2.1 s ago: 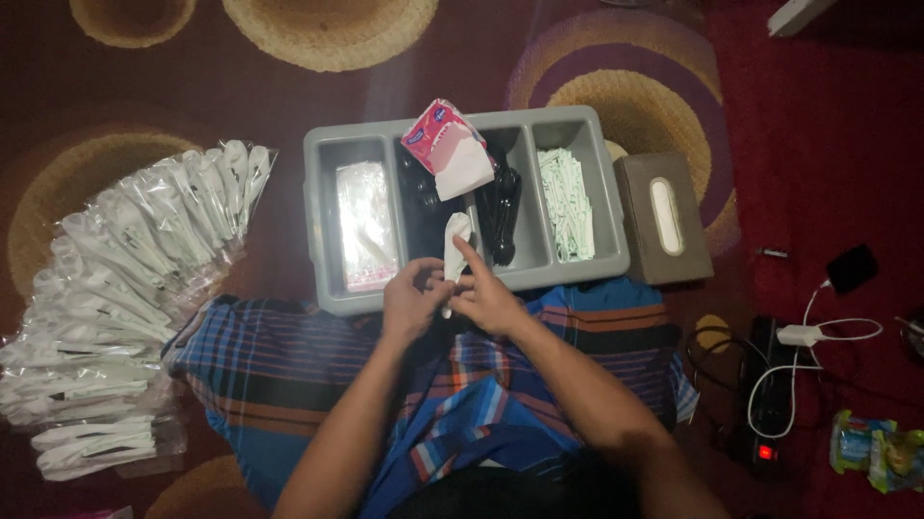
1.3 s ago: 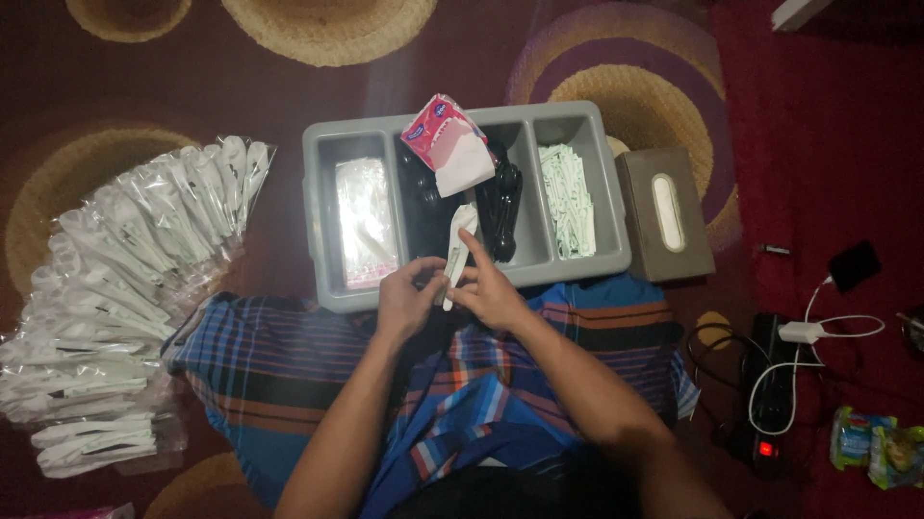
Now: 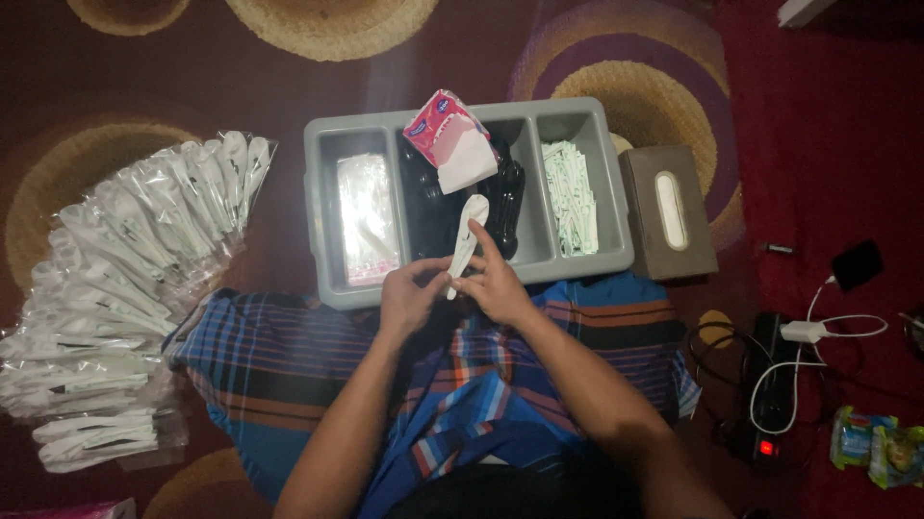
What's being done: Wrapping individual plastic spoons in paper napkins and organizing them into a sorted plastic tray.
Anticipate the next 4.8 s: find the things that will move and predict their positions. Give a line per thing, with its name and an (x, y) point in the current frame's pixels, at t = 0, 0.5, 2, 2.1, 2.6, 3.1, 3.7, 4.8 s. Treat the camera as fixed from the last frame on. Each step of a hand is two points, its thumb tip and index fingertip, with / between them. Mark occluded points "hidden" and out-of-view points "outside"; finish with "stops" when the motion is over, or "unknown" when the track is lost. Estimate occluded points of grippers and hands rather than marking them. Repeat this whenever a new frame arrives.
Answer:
napkin-wrapped plastic spoon: (466, 239) (466, 239) (473, 233) (473, 232) (473, 231) (480, 229) stops
right hand: (456, 284)/(474, 220) (455, 284)/(472, 221) (463, 286)/(485, 219) (462, 285)/(486, 218) (459, 283)/(485, 216) (464, 273)/(493, 214) (463, 269)/(492, 213) (474, 261)/(494, 212)

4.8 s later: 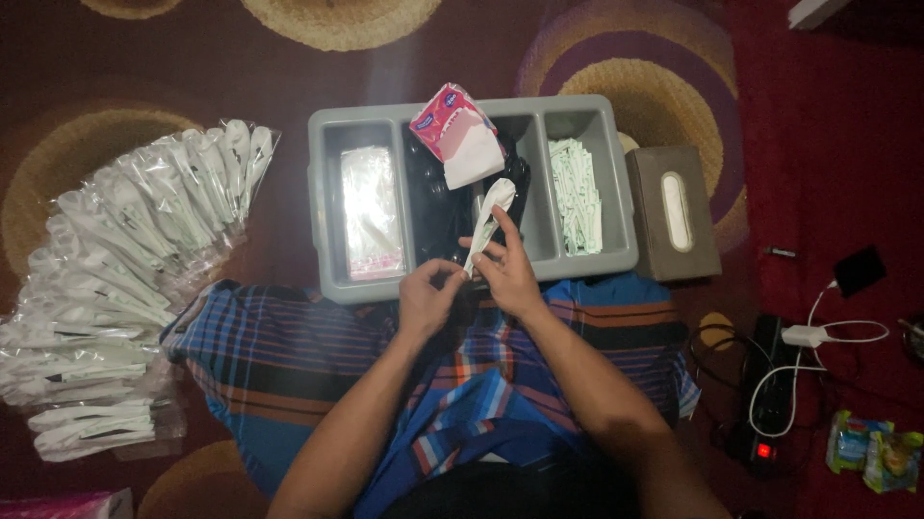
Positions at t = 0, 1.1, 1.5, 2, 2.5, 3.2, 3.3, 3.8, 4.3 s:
napkin-wrapped plastic spoon: (487, 222) (479, 226) (476, 227) (482, 226) (509, 217) (496, 205) stops
left hand: (462, 277)/(459, 274) (473, 283)/(467, 271) (475, 283)/(471, 277) (476, 278)/(471, 275) (380, 220)/(378, 217) (383, 251)/(381, 241) stops
right hand: (478, 255)/(499, 207) (469, 266)/(488, 212) (467, 267)/(483, 213) (472, 266)/(492, 213) (498, 246)/(527, 199) (485, 234)/(510, 188) stops

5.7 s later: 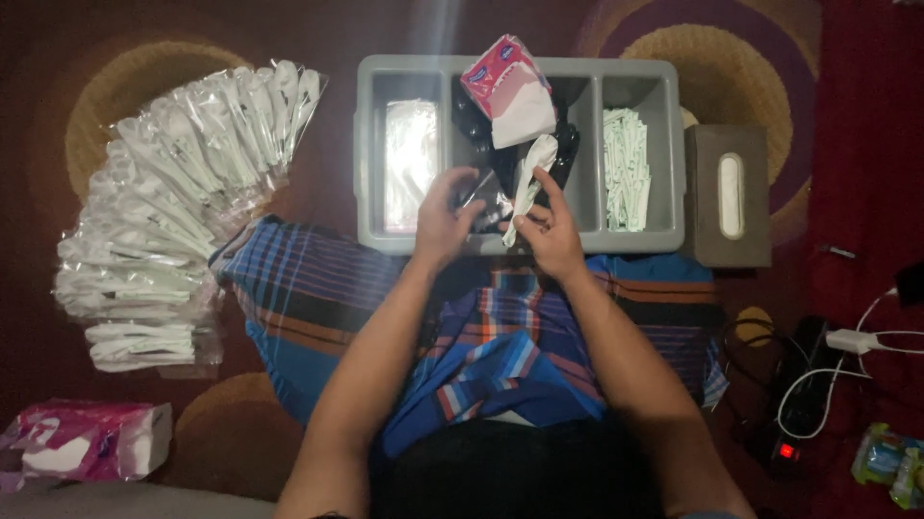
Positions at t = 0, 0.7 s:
clear plastic sleeve: (484, 198) (477, 179)

